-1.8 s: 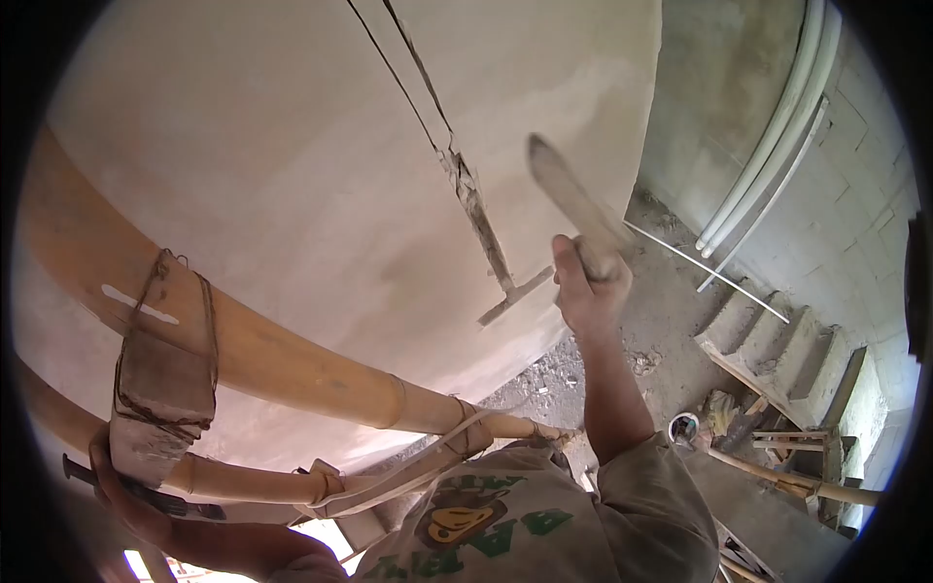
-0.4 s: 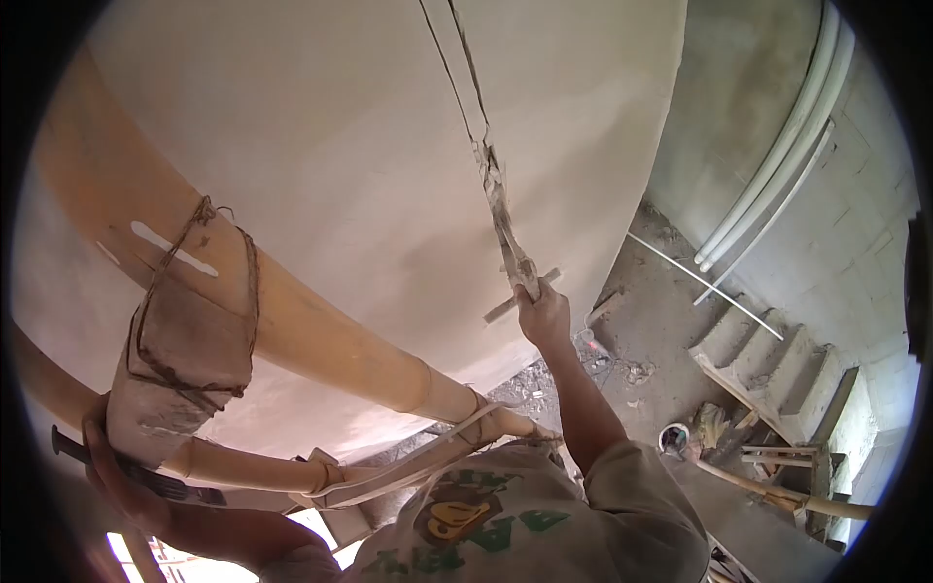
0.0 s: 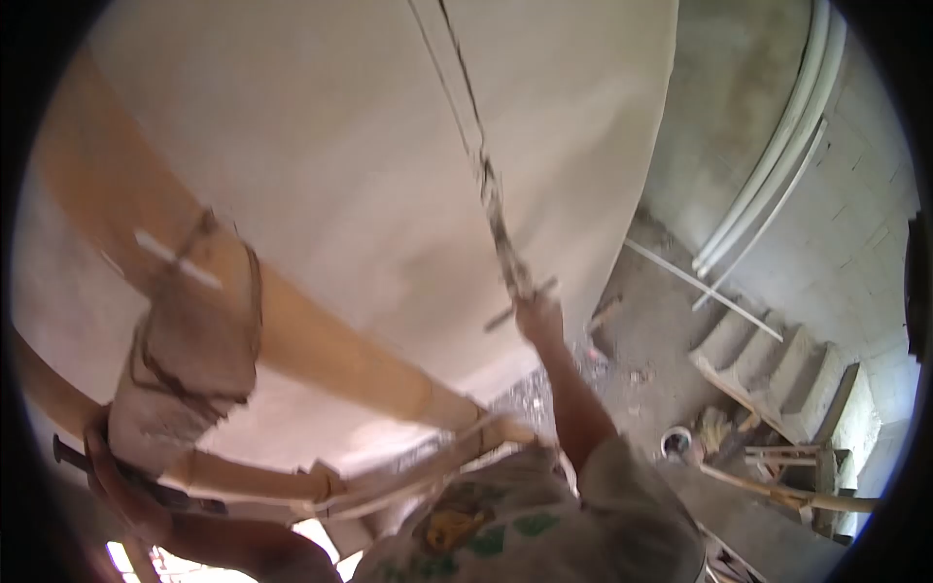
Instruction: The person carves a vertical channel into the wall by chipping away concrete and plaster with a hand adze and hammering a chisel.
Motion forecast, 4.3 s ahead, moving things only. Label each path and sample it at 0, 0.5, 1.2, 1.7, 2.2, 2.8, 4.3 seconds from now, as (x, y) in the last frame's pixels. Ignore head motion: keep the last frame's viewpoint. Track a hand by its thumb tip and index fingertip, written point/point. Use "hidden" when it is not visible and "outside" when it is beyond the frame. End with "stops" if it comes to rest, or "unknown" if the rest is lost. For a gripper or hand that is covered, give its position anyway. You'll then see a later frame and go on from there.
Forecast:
metal hand adze: (515, 271) (518, 284) (524, 292) (512, 286) (522, 286) (538, 275) (553, 266)
dark steel chisel: (140, 484) (143, 497) (152, 500) (140, 496) stops
left hand: (88, 435)/(101, 398) (93, 452)/(104, 418) (97, 454)/(110, 428) (85, 449)/(99, 422) (85, 449)/(99, 417) (81, 455)/(85, 424) (81, 450)/(88, 419)
right hand: (515, 303)/(525, 306) (517, 308)/(522, 312) (529, 308)/(535, 309) (516, 312)/(525, 310) (518, 309)/(525, 308) (536, 296)/(540, 295) (550, 283)/(547, 276)

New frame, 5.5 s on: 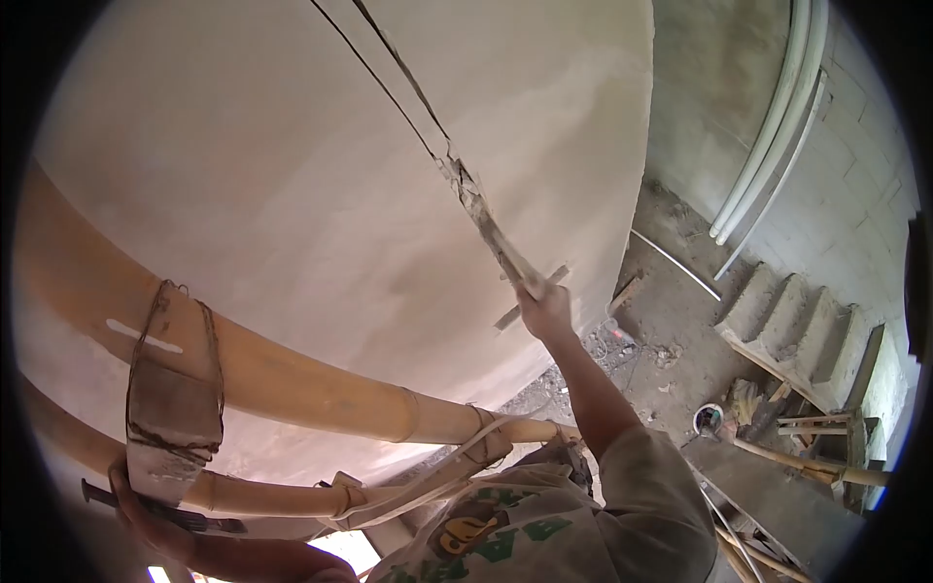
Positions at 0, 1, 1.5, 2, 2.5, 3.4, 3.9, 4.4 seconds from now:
metal hand adze: (518, 267) (539, 255) (509, 247) (497, 215) (509, 219) (520, 197) (525, 199) (535, 207)
left hand: (108, 477)/(116, 452) (113, 471)/(130, 450) stops
right hand: (520, 286)/(521, 286) (528, 288)/(537, 293) (498, 318)/(517, 324) (487, 299)/(508, 307) (498, 297)/(514, 309) (497, 285)/(515, 292) (482, 280)/(494, 281) (480, 273)/(491, 279)

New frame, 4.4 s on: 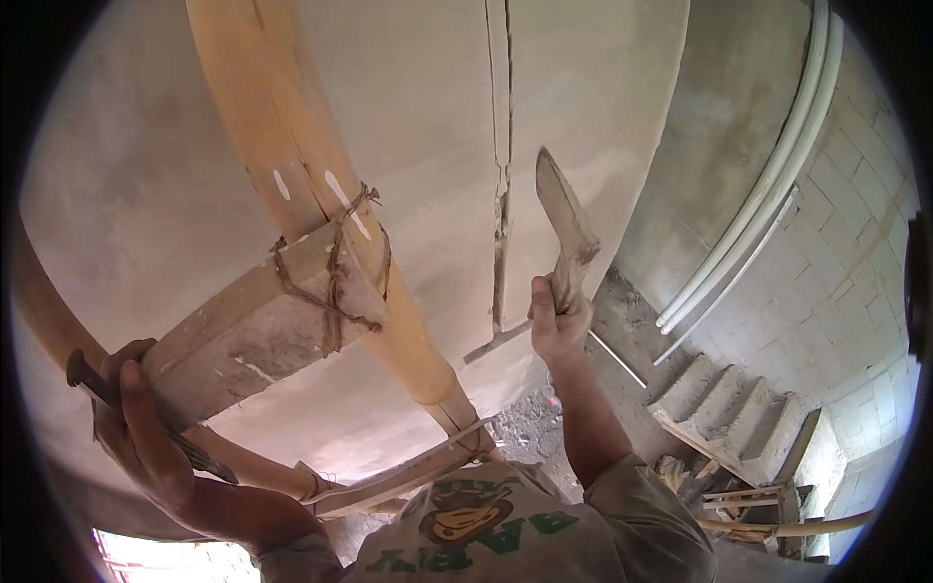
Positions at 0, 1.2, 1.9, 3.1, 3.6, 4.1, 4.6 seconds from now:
metal hand adze: (577, 245) (537, 239) (564, 236) (618, 231) (631, 238) (650, 259) (649, 274)
right hand: (533, 279)/(533, 288) (521, 287)/(522, 301) (546, 277)/(547, 287) (579, 279)/(579, 275) (584, 275)/(578, 280) (581, 276)/(582, 284) (567, 272)/(561, 291)

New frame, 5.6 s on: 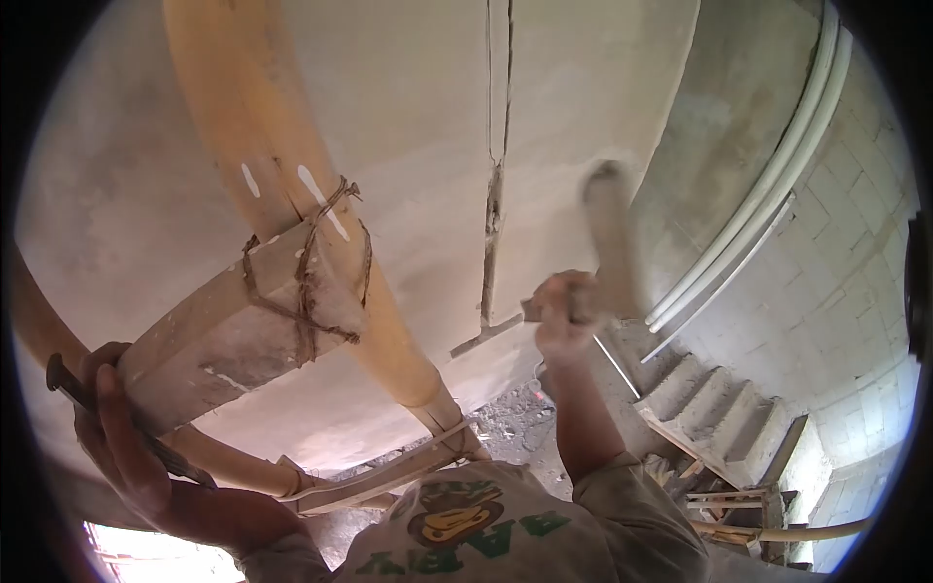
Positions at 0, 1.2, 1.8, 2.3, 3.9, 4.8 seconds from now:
metal hand adze: (614, 277) (531, 256) (560, 241) (545, 253) (541, 278) (528, 268)
dark steel chisel: (128, 429) (128, 435) (132, 432) (132, 430) (146, 435) (127, 418)
left hand: (97, 372)/(120, 358) (99, 376)/(121, 363) (96, 373)/(122, 354) (96, 370)/(122, 355) (95, 372)/(121, 357) (87, 345)/(115, 332)
right hand: (553, 281)/(546, 294) (518, 296)/(524, 310) (540, 279)/(542, 297) (536, 293)/(540, 308) (538, 312)/(541, 320) (522, 298)/(529, 298)

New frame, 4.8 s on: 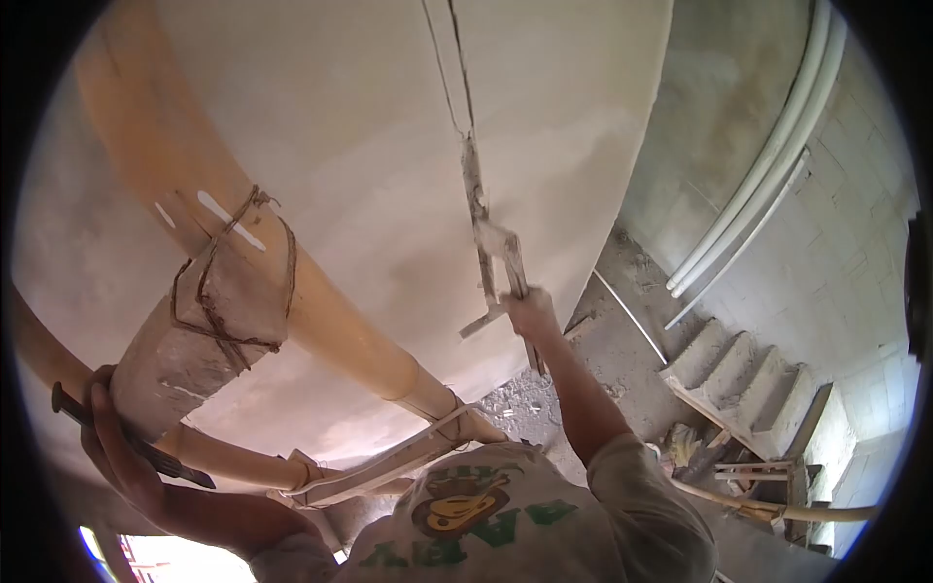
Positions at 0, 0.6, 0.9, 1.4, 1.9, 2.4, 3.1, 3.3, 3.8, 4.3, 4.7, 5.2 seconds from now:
metal hand adze: (512, 259) (497, 290) (620, 262) (526, 258) (504, 252) (503, 247) (578, 260) (498, 263) (501, 267) (493, 263) (597, 301) (572, 263)
left hand: (91, 387)/(114, 372) (98, 416)/(119, 404) (93, 405)/(114, 389) (96, 404)/(116, 388) stops
right hand: (509, 291)/(516, 291) (503, 333)/(512, 336) (538, 281)/(536, 293) (516, 300)/(521, 309) (499, 281)/(510, 292) (495, 281)/(509, 295) (511, 271)/(512, 287) (493, 284)/(503, 294) (493, 298)/(502, 307) (494, 300)/(503, 307) (503, 286)/(510, 296) (508, 284)/(511, 295)

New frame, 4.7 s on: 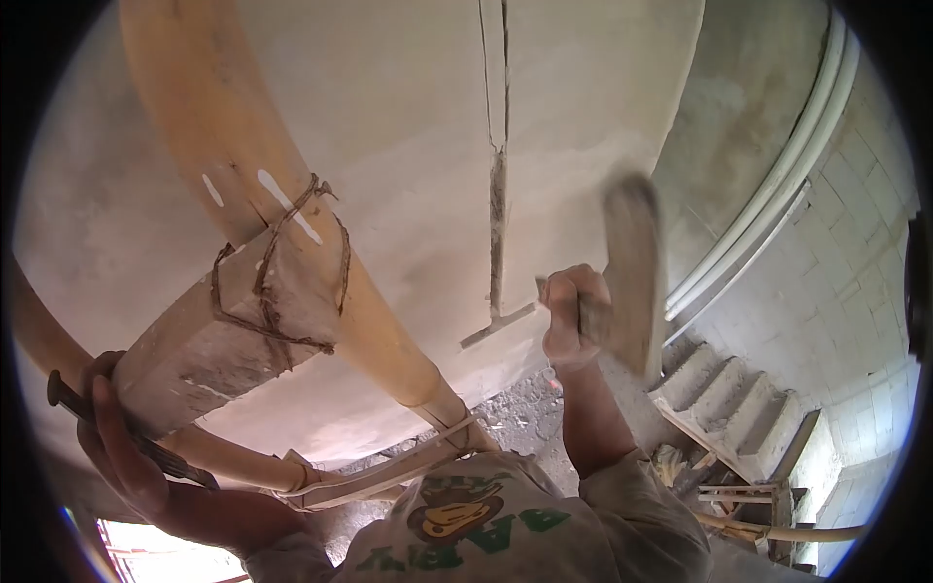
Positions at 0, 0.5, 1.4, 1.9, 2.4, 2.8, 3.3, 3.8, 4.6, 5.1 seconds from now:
metal hand adze: (628, 303) (606, 264) (522, 265) (504, 273) (520, 272) (519, 251) (534, 242) (568, 232) (590, 228) (584, 217)
right hand: (539, 280)/(543, 292) (543, 279)/(544, 291) (517, 299)/(520, 308) (503, 291)/(509, 301) (519, 303)/(525, 312) (518, 291)/(524, 307) (524, 284)/(526, 301) (541, 273)/(540, 286) (568, 259)/(572, 265) (554, 254)/(564, 262)

